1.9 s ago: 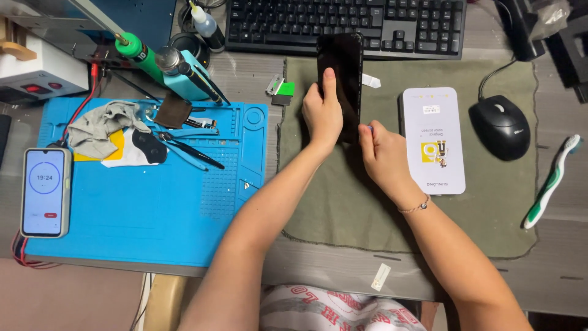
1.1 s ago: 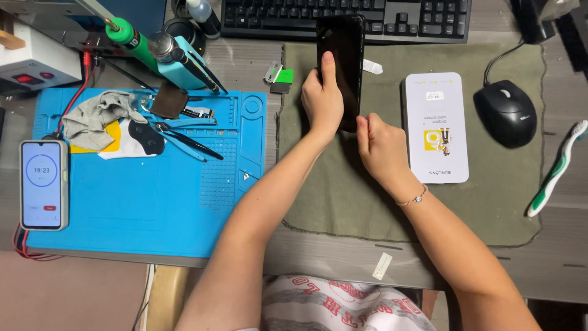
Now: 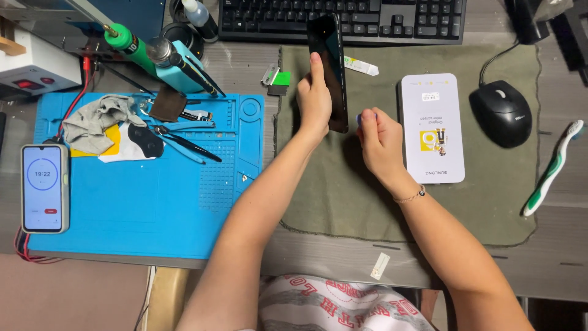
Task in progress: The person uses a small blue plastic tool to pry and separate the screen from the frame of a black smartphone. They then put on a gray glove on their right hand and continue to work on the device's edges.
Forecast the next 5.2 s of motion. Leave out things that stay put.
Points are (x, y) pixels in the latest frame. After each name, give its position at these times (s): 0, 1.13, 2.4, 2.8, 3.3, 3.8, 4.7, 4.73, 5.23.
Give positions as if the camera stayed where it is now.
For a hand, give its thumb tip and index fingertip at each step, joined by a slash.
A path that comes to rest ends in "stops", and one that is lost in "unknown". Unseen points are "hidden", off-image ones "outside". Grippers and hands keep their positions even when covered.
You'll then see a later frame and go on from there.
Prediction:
black smartphone: (330, 72) (349, 76) (384, 131) (346, 131) stops
blue plastic pry pick: (367, 116) (372, 127) (365, 125) stops
left hand: (314, 55)/(317, 90) (327, 66)/(329, 78) (399, 126)/(382, 91) (504, 174)/(477, 92) (431, 114)/(415, 123) (392, 72)/(379, 46) (394, 92)/(393, 72) (398, 94)/(398, 79) (439, 128)/(441, 126)
right hand: (367, 111)/(370, 138) (392, 152)/(399, 111) outside outside (578, 54)/outside (438, 118)/(440, 86) (453, 122)/(421, 100) (448, 124)/(417, 104) (421, 134)/(444, 153)

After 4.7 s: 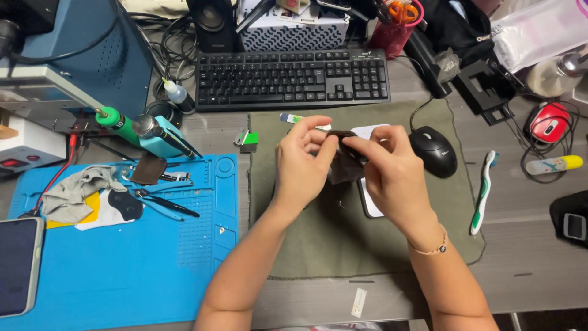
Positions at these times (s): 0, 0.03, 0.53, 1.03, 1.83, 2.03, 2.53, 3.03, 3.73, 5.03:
left hand: (332, 139)/(329, 125) (335, 140)/(334, 129) (366, 162)/(369, 161) (384, 187)/(385, 184) (407, 223)/(385, 222) (418, 239)/(388, 237) (373, 209)/(360, 215) (399, 245)/(392, 245) (392, 195)/(388, 189) (436, 249)/(440, 241)
right hand: (380, 157)/(352, 143) (377, 160)/(350, 146) (361, 169)/(380, 183) (361, 67)/(359, 58) (346, 86)/(323, 108) (326, 99)/(297, 120) (380, 80)/(423, 40) (456, 101)/(362, 62) (370, 95)/(420, 61) (414, 102)/(424, 93)

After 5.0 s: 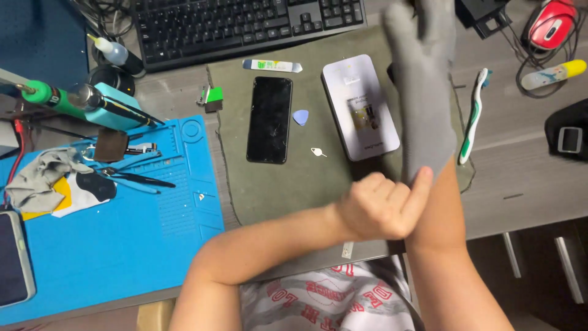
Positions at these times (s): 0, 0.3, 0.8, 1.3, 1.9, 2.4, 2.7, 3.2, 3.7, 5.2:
black smartphone: (269, 120) (269, 120) (269, 120) (269, 120) (274, 117) (276, 107) (250, 91) (264, 74) (246, 64) (218, 55)
metal SIM ejector pin: (318, 153) (318, 153) (320, 150) hidden hidden hidden (291, 121) (278, 131) (289, 126) hidden
left hand: (421, 180)/(426, 171) (391, 196)/(408, 178) (312, 149)/(316, 149) (342, 120)/(341, 106) (286, 123)/(247, 115) (274, 106)/(265, 102) (228, 81)/(237, 75) (238, 63)/(272, 62) (219, 61)/(232, 91) (198, 69)/(209, 84)
right hand: (386, 2)/outside (473, 39)/(394, 43) (397, 98)/(378, 80) (343, 123)/(330, 115) (309, 121)/(303, 134) (308, 115)/(301, 128) (311, 100)/(305, 119) (320, 134)/(314, 164) (314, 133)/(312, 161) (295, 109)/(297, 134)

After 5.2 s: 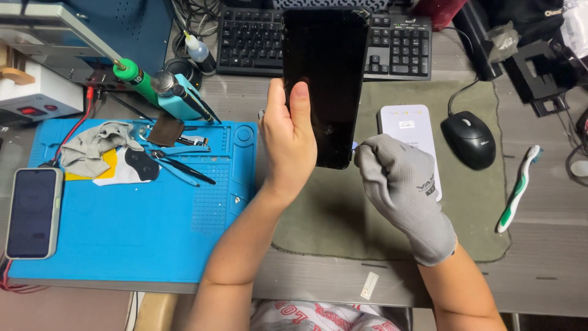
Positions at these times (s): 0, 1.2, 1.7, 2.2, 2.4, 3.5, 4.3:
black smartphone: (325, 87) (313, 74) (325, 83) (325, 83) (325, 83) (303, 70) (318, 78)
small black SIM tray: hidden hidden hidden hidden hidden (515, 126) (501, 106)
left hand: (299, 94)/(298, 107) (287, 82)/(292, 90) (300, 90)/(305, 94) (300, 91)/(305, 95) (300, 89)/(305, 95) (272, 73)/(289, 75) (283, 74)/(292, 50)
right hand: (370, 147)/(364, 170) (363, 129)/(348, 138) (363, 131)/(356, 151) (368, 130)/(366, 159) (368, 130)/(369, 160) (524, 123)/(505, 139) (513, 97)/(508, 112)

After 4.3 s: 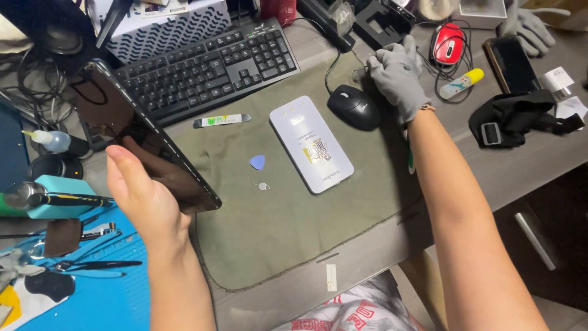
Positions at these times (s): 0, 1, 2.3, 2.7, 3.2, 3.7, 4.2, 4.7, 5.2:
black smartphone: (147, 140) (123, 142) (152, 142) (171, 146) (162, 150) (131, 150) (134, 137) (139, 132) (130, 132)
blue plastic pry pick: (257, 162) (257, 162) (249, 146) (250, 175) (238, 175) (227, 176) (225, 169) (223, 168) (220, 166)
small black SIM tray: (361, 72) (337, 84) stops
left hand: (109, 151)/(122, 117) (79, 158)/(109, 137) (114, 161)/(148, 167) (134, 168)/(165, 175) (127, 170)/(156, 183) (97, 180)/(126, 183) (105, 165)/(131, 168) (118, 158)/(143, 165) (104, 154)/(132, 171)
right hand: (371, 58)/(376, 71) (263, 154)/(255, 138) (252, 128)/(259, 153) (240, 154)/(265, 190) (237, 154)/(248, 188) (234, 167)/(228, 175) (236, 162)/(230, 173) (237, 157)/(236, 170) (226, 152)/(222, 170)

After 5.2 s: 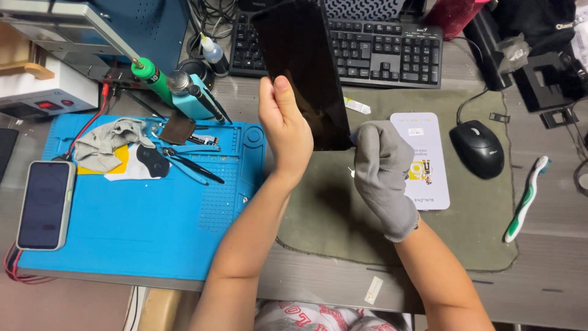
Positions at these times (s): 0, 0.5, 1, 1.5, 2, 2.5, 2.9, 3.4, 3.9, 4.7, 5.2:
black smartphone: (305, 74) (299, 74) (315, 83) (297, 81) (289, 81) (316, 97) (310, 95) (309, 80) (310, 76) (348, 121) (347, 116)
blue plastic pry pick: (354, 139) (352, 142) (359, 154) (356, 156) (356, 152) (365, 174) (362, 174) (355, 152) (350, 138) (370, 161) (367, 173)
left hand: (277, 81)/(284, 106) (274, 82)/(281, 107) (286, 81)/(310, 82) (265, 94)/(284, 106) (263, 99)/(279, 107) (281, 91)/(304, 109) (273, 102)/(294, 110) (277, 88)/(292, 106) (282, 77)/(291, 100) (330, 111)/(342, 118) (331, 108)/(342, 103)
right hand: (368, 130)/(354, 144) (363, 135)/(352, 144) (367, 141)/(352, 158) (368, 148)/(352, 165) (374, 145)/(355, 158) (372, 164)/(356, 183) (380, 163)/(358, 179) (374, 141)/(356, 150) (363, 131)/(355, 155) (381, 156)/(367, 160) (378, 169)/(366, 178)

